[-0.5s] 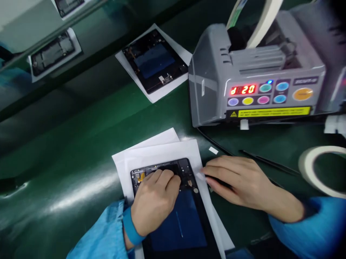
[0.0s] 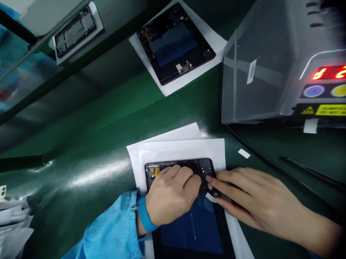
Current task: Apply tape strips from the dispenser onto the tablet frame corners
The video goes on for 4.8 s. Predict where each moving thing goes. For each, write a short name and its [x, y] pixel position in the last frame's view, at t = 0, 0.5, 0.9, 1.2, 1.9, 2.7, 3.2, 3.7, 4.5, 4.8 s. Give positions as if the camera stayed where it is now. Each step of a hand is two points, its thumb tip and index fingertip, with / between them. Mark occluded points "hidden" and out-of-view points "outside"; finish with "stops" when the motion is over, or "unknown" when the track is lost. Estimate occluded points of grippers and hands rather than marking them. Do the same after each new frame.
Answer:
black tablet frame on white paper: [188, 218] [188, 228] [186, 225] [185, 223] [187, 222] [187, 225] [185, 227] [185, 223] stops
white tape strip: [211, 198] [211, 204] [209, 198] [209, 194] [212, 196] [210, 197] [209, 201] [215, 178] [211, 177] [209, 178]
left hand: [199, 183]/[197, 185] [208, 190]/[199, 192] [205, 189]/[197, 193] [202, 184]/[201, 189] [204, 184]/[202, 188] [203, 186]/[201, 190] [202, 188]/[199, 191] [201, 184]/[202, 189] stops
right hand: [219, 193]/[208, 179] [217, 198]/[209, 186] [215, 193]/[210, 189] [216, 190]/[210, 183] [218, 194]/[209, 185] [218, 195]/[208, 187] [219, 198]/[208, 191] [220, 181]/[217, 178] [216, 178]/[215, 179] [215, 179]/[214, 179]

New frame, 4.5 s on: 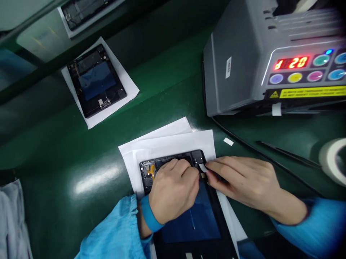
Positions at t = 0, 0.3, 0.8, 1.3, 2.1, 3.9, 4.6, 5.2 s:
black tablet frame on white paper: [185, 214] [185, 215] [185, 215] [184, 214] [184, 216] [181, 221] [167, 224] [175, 226]
white tape strip: [203, 168] [202, 168] [200, 167] [200, 166] [201, 167] [195, 175] hidden hidden
white tape strip: hidden hidden hidden hidden hidden hidden [151, 171] [146, 176]
left hand: [197, 175]/[197, 180] [197, 175]/[196, 180] [197, 175]/[196, 180] [196, 174]/[195, 180] [197, 175]/[195, 181] [147, 194]/[145, 177] [151, 197]/[150, 178] [76, 160]/[72, 147]
right hand: [208, 168]/[208, 168] [207, 169]/[206, 169] [207, 168]/[205, 170] [207, 169]/[202, 168] [210, 170]/[203, 169] [218, 180]/[211, 175] [156, 172]/[151, 170] [155, 177]/[151, 173]

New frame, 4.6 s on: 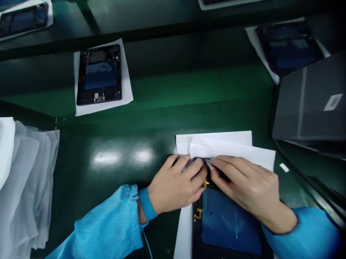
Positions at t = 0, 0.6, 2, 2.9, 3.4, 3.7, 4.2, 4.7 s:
black tablet frame on white paper: [230, 219] [241, 224] [239, 204] [250, 196] [252, 193] [250, 196] [249, 194] [244, 195]
white tape strip: outside outside outside [314, 151] [278, 168] [282, 161] [273, 157] [265, 156]
left hand: [203, 189]/[205, 170] [130, 126]/[128, 112] outside [269, 200]/[262, 196] [270, 172]/[254, 171] [269, 168]/[254, 167] [265, 165]/[251, 168] [262, 165]/[247, 168]
right hand: [215, 166]/[212, 162] [219, 171]/[209, 165] outside [321, 162]/[321, 162] [286, 166]/[275, 160] [292, 163]/[280, 158] [281, 159]/[273, 156] [269, 158]/[269, 155]

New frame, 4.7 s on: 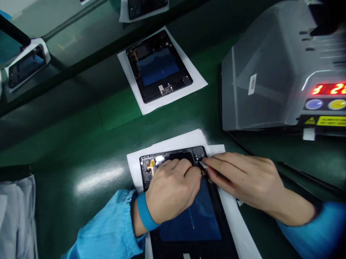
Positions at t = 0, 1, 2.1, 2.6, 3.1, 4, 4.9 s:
black tablet frame on white paper: [185, 212] [184, 216] [185, 216] [185, 220] [180, 229] [170, 220] [182, 225]
white tape strip: outside outside outside [321, 189] [206, 233] [133, 172] [136, 174]
left hand: [201, 175]/[195, 178] [199, 178]/[193, 180] [192, 168]/[193, 172] [194, 174]/[189, 174] [144, 208]/[141, 191] [155, 200]/[150, 173] [148, 191]/[145, 175]
right hand: [209, 165]/[206, 163] [207, 170]/[207, 174] outside unknown

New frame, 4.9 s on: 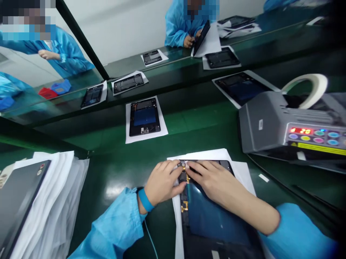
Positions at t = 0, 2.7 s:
black tablet frame on white paper: [144, 117] [223, 203]
left hand: [186, 184]/[184, 171] [226, 226]/[222, 227]

